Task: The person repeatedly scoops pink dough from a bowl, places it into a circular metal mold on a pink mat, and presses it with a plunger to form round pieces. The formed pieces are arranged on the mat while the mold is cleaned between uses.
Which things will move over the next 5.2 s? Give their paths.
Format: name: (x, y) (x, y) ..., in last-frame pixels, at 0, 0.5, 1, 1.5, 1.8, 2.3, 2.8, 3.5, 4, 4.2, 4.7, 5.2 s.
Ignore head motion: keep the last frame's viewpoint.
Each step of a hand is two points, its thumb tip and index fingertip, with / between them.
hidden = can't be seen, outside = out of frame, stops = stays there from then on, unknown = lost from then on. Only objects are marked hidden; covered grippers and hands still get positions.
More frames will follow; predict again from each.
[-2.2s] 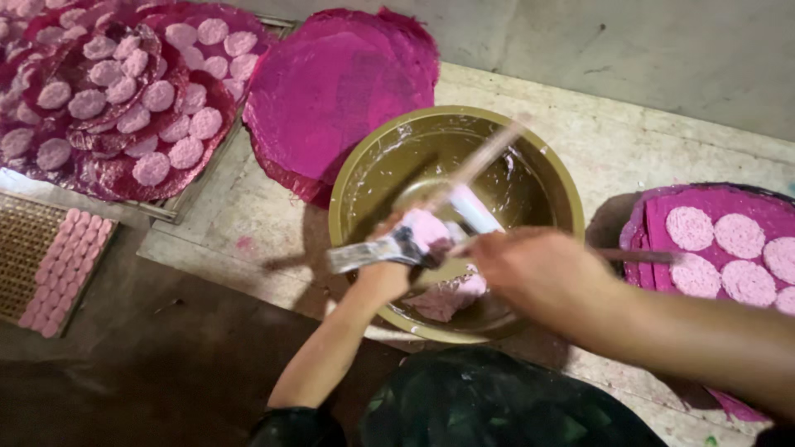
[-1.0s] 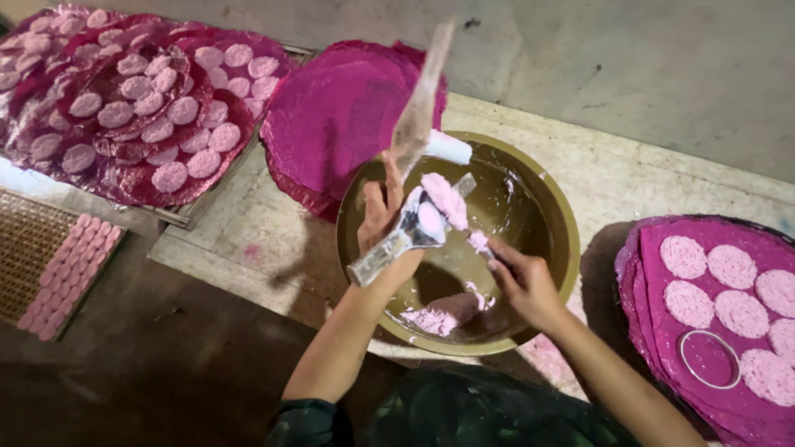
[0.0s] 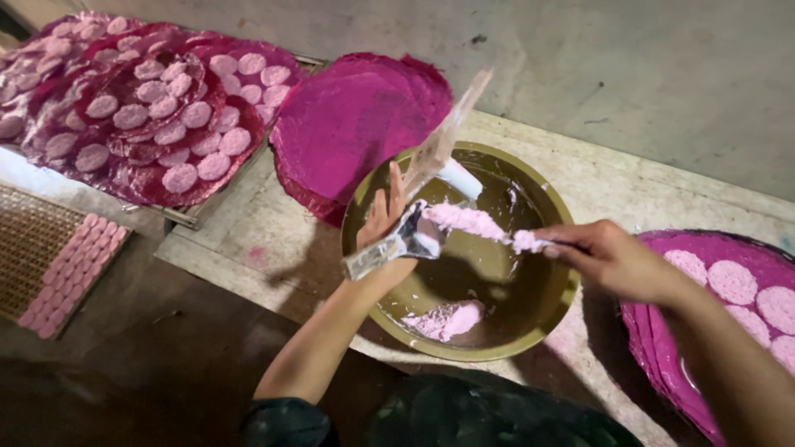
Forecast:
metal press body with brass barrel: (412, 236) (416, 241) (412, 238) (421, 256) (405, 250) (380, 227) (416, 222) (350, 211) (491, 317) (483, 342) (658, 371) outside
wooden-handled plunger: (435, 159) (425, 151) (425, 154) (479, 211) (448, 193) (403, 160) (426, 124) (362, 134) (630, 293) (605, 377) (789, 378) outside
long dough spatula: (534, 242) (523, 238) (511, 250) (542, 260) (533, 244) (517, 236) (488, 244) (503, 275) (508, 287) (509, 291) (515, 303) (515, 303)
left hand: (428, 228)/(389, 164) (425, 235)/(383, 169) (423, 228)/(386, 170) (450, 255)/(451, 209) (422, 255)/(424, 221) (411, 228)/(400, 196) (428, 220)/(406, 171) (382, 223)/(382, 214) (508, 358)/(530, 331) (505, 366)/(524, 349) (721, 393)/(707, 381) (781, 317)/outside
right hand: (541, 252)/(521, 239) (537, 251)/(523, 234) (516, 256)/(500, 235) (490, 267)/(467, 248) (537, 259)/(523, 240) (525, 258)/(507, 231) (492, 262)/(482, 239) (506, 313)/(501, 275) (674, 305)/(649, 218) (624, 405)/(618, 372) outside outside

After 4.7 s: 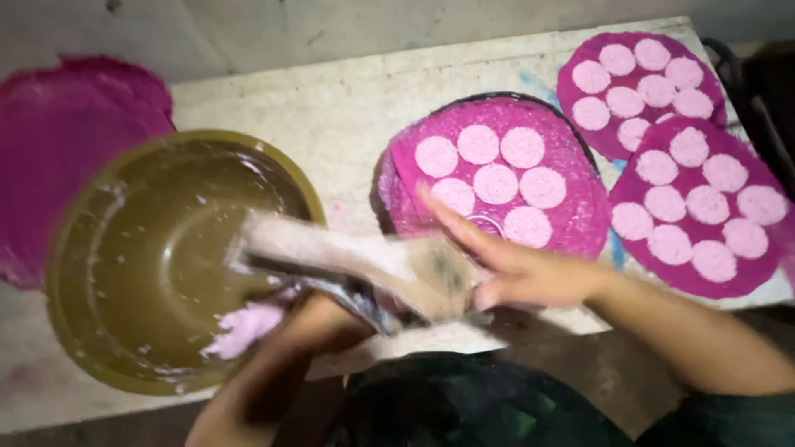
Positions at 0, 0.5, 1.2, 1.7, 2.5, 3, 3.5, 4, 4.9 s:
metal press body with brass barrel: (366, 302) (518, 247) (481, 248) (474, 224) (479, 226) (512, 189) (637, 198) (655, 188) (643, 188)
wooden-handled plunger: (416, 271) (545, 202) (487, 214) (489, 195) (490, 198) (567, 188) (695, 186) (707, 189) (695, 190)
left hand: (414, 294)/(419, 281) (433, 198)/(446, 167) (379, 208)/(391, 200) (382, 183)/(399, 176) (390, 179)/(401, 177) (460, 223)/(462, 208) (512, 243)/(499, 215) (479, 211)/(485, 210) (470, 246)/(487, 219)
right hand: (486, 296)/(440, 208) (594, 204)/(579, 250) (526, 208)/(550, 247) (532, 199)/(544, 219) (531, 200)/(546, 225) (628, 216)/(578, 216) (719, 244)/(664, 219) (733, 246)/(677, 218) (719, 245)/(664, 223)

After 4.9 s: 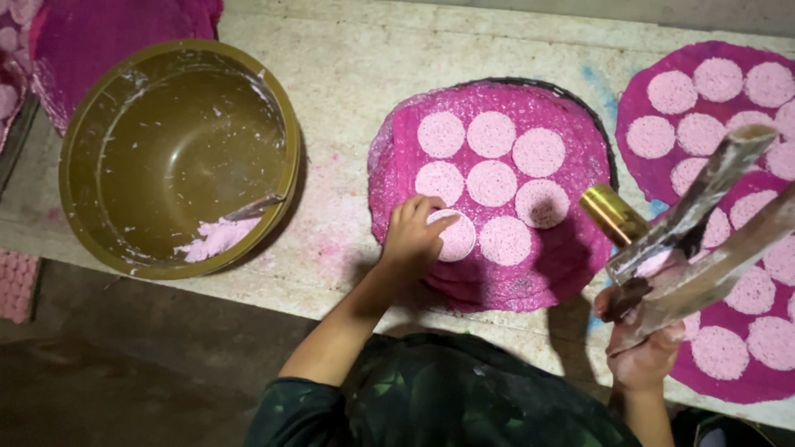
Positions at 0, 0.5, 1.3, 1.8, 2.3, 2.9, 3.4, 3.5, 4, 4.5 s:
metal press body with brass barrel: (652, 242) (645, 246) (631, 226) (357, 60) (325, 92) stops
wooden-handled plunger: (708, 267) (700, 275) (694, 245) (331, 51) (304, 92) (310, 102) stops
ring mold: (450, 235) (447, 236) (414, 223) (306, 271) (287, 259) (293, 259) stops
pink mesh mat with dough rounds: (492, 189) (492, 189) (492, 189) (492, 189) (492, 189) (484, 192) (494, 196) (497, 194) (530, 180) (792, 326)
left hand: (431, 238)/(458, 217) (420, 239)/(422, 197) (437, 253)/(399, 199) (321, 291)/(287, 243) (302, 284)/(281, 231) (388, 181)/(385, 149) (423, 146)/(424, 112) (427, 143)/(433, 110) (459, 125)/(468, 103) (721, 214)/(758, 203)
right hand: (682, 339)/(645, 289) (670, 341)/(638, 289) (650, 307)/(612, 296) (300, 94)/(340, 100) (300, 113)/(313, 97) (572, 192)/(589, 189) (588, 184)/(596, 179) (595, 182)/(600, 179) (633, 188)/(626, 185) outside

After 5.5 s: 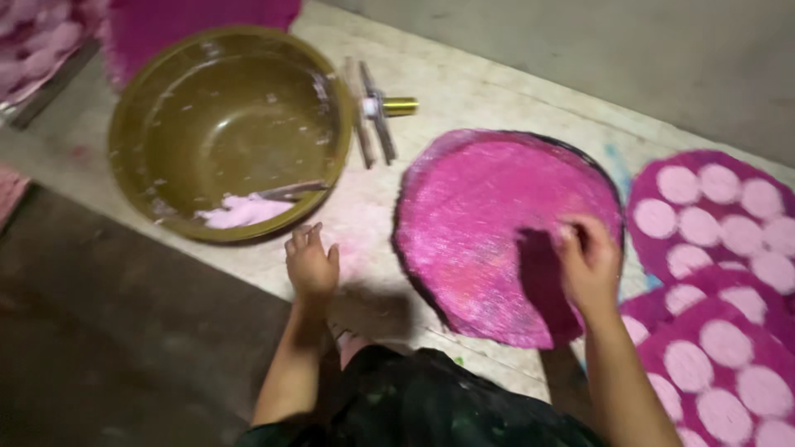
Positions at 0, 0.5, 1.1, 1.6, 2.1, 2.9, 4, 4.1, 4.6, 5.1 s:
metal press body with brass barrel: (381, 109) (376, 105) (528, 117) (467, 240) (446, 225) (446, 222) (488, 211) (501, 203) (587, 286) (615, 311)
wooden-handled plunger: (360, 114) (357, 95) (564, 110) (506, 225) (468, 207) (468, 208) (510, 200) (528, 199) (628, 283) (658, 319)
ring mold: (317, 250) (317, 250) (447, 232) (446, 232) (445, 231) (445, 231) (452, 233) (450, 229) (453, 230) (455, 224)
left hand: (337, 242)/(319, 217) (296, 233)/(292, 227) (430, 215)/(428, 209) (394, 108)/(433, 122) (377, 123)/(394, 144) (391, 122)/(403, 144) (436, 170)/(456, 192) (437, 209)/(444, 172) (447, 259)/(448, 188) (449, 253)/(448, 185)
right hand: (562, 232)/(560, 220) (348, 121)/(370, 110) (546, 163)/(513, 158) (516, 252)/(501, 287) (485, 216)/(495, 261) (484, 218)/(489, 242) (530, 218)/(529, 248) (542, 221)/(532, 248) (606, 337)/(564, 322) (626, 366)/(589, 334)

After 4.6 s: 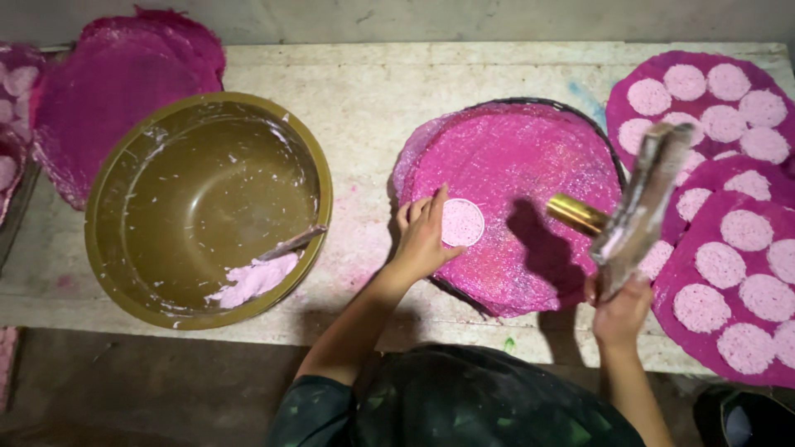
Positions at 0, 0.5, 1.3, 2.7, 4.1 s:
metal press body with brass barrel: (605, 227) (642, 242) (420, 390) (115, 305) (120, 296)
wooden-handled plunger: (643, 211) (685, 235) (479, 384) (104, 236) (86, 236)
long dough spatula: (292, 243) (292, 243) (292, 243) (275, 247) (252, 272)
ring mold: (460, 222) (459, 215) (460, 169) stops
left hand: (465, 252)/(442, 184) (465, 245)/(440, 181) (446, 424)/(463, 373) (152, 296)/(146, 280) (170, 297)/(147, 260)
right hand: (647, 274)/(599, 271) (676, 294)/(626, 275) (508, 389)/(493, 312) (294, 259)/(291, 240) (249, 283)/(254, 278)

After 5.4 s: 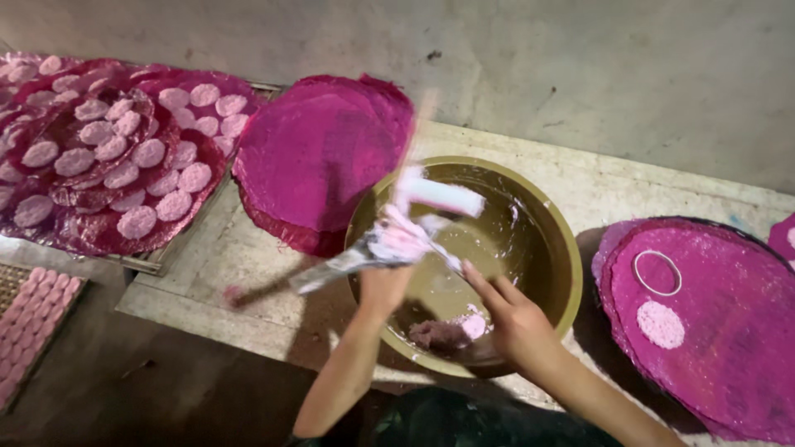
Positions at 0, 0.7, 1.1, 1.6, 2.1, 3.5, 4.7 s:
metal press body with brass barrel: (385, 246) (410, 234) (402, 227) (418, 256) (396, 257) (515, 354) outside
wooden-handled plunger: (412, 184) (408, 145) (397, 149) (453, 187) (431, 207) (714, 405) outside
long dough spatula: (460, 267) (492, 252) (486, 268) (518, 267) (522, 267) (485, 266) (485, 266)
left hand: (423, 243)/(417, 231) (421, 240)/(412, 195) (411, 238)/(404, 183) (429, 229)/(400, 184) (421, 264)/(426, 216) (549, 390)/(545, 368) (641, 311)/(613, 280)
right hand: (492, 309)/(466, 266) (505, 273)/(493, 241) (499, 292)/(486, 273) (529, 271)/(524, 269) (559, 283)/(540, 261) (712, 421)/outside outside

